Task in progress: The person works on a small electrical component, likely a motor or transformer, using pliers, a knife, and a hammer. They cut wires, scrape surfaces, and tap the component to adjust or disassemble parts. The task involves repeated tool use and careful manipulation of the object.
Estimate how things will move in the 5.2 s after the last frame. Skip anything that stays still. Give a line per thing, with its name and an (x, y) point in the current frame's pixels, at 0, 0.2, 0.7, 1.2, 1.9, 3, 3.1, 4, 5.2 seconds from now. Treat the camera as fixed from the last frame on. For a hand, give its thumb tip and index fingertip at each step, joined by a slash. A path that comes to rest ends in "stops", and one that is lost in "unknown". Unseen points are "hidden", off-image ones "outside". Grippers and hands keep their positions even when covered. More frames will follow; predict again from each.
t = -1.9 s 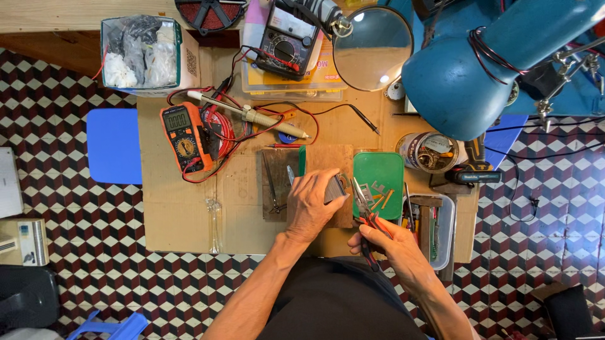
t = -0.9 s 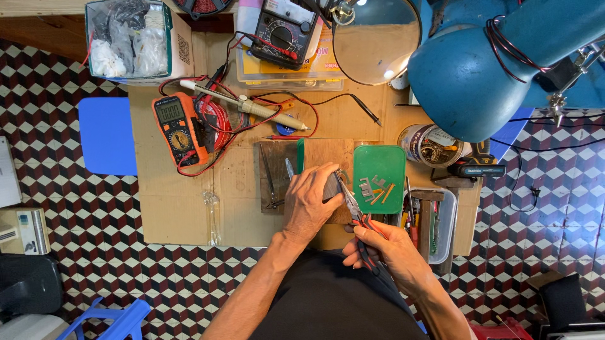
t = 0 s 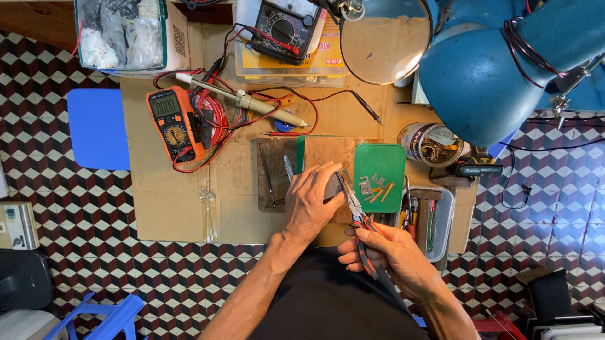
small grey transformer: (334, 186) (334, 186) (334, 186) (333, 186) (331, 184) (332, 183) (332, 181) (336, 177) (339, 175)
red-handled long-nose pliers: (360, 220) (361, 221) (361, 221) (366, 218) (366, 217) (426, 259) (422, 256) (372, 186) (377, 180)
left hand: (342, 194)/(338, 165) (342, 194)/(337, 166) (341, 193)/(336, 167) (341, 193)/(336, 167) (340, 188)/(336, 169) (340, 188)/(333, 167) (341, 186)/(333, 168) (345, 180)/(336, 166) (350, 179)/(340, 165)
right hand: (363, 228)/(350, 233) (365, 228)/(351, 233) (366, 224)/(354, 233) (368, 220)/(359, 233) (372, 221)/(363, 230) (417, 261)/(410, 242) (396, 257)/(387, 243) (396, 205)/(388, 189) (416, 233)/(404, 186)

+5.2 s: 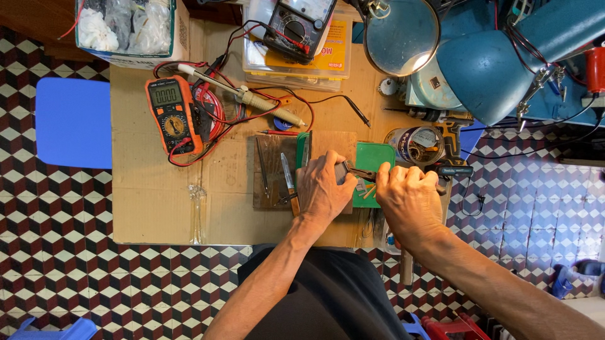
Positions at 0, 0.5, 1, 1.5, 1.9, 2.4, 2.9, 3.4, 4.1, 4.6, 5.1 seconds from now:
small grey transformer: (339, 172) (338, 171) (342, 170) (343, 166) (344, 163) (345, 165) (340, 163) (337, 172) (337, 184) (336, 179) (326, 180)
red-handled long-nose pliers: (372, 177) (372, 175) (369, 174) (363, 168) (360, 165) (365, 167) (389, 195) (415, 224) (391, 217) (380, 228) (381, 219)
left hand: (349, 175)/(340, 162) (349, 175)/(338, 161) (353, 180)/(339, 160) (348, 173)/(340, 163) (346, 171)/(338, 161) (356, 178)/(339, 159) (340, 163)/(336, 159) (352, 184)/(329, 163) (350, 204)/(337, 161) (349, 196)/(334, 157) (338, 193)/(325, 157)
right hand: (408, 223)/(398, 180) (398, 186)/(394, 174) (395, 193)/(396, 175) (387, 181)/(388, 168) (389, 180)/(390, 169) (397, 188)/(395, 166) (378, 203)/(381, 189) (418, 230)/(415, 221) (388, 224)/(370, 217) (381, 240)/(365, 242) (380, 228)/(369, 241)

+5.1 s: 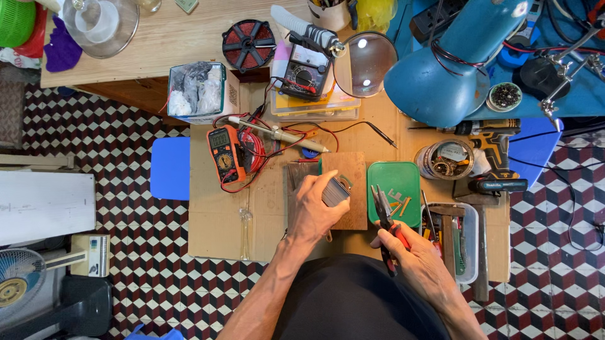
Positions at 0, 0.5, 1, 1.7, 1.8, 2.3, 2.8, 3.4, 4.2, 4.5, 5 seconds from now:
red-handled long-nose pliers: (388, 227) (370, 227) (365, 223) (360, 224) (361, 224) (358, 217) (353, 211) (369, 226) (382, 203) (382, 203) (379, 198)
left hand: (346, 202)/(334, 172) (355, 204)/(342, 175) (351, 206)/(343, 173) (349, 207)/(345, 175) (350, 209)/(345, 175) (350, 207)/(345, 177) (351, 205)/(345, 179) (352, 205)/(337, 180) stops
right hand: (385, 234)/(379, 248) (368, 230)/(366, 252) (364, 225)/(362, 243) (361, 223)/(353, 234) (360, 223)/(352, 233) (357, 214)/(350, 228) (355, 211)/(351, 228) (361, 226)/(365, 250) (374, 199)/(366, 206) (367, 199)/(365, 206) (367, 197)/(365, 201)

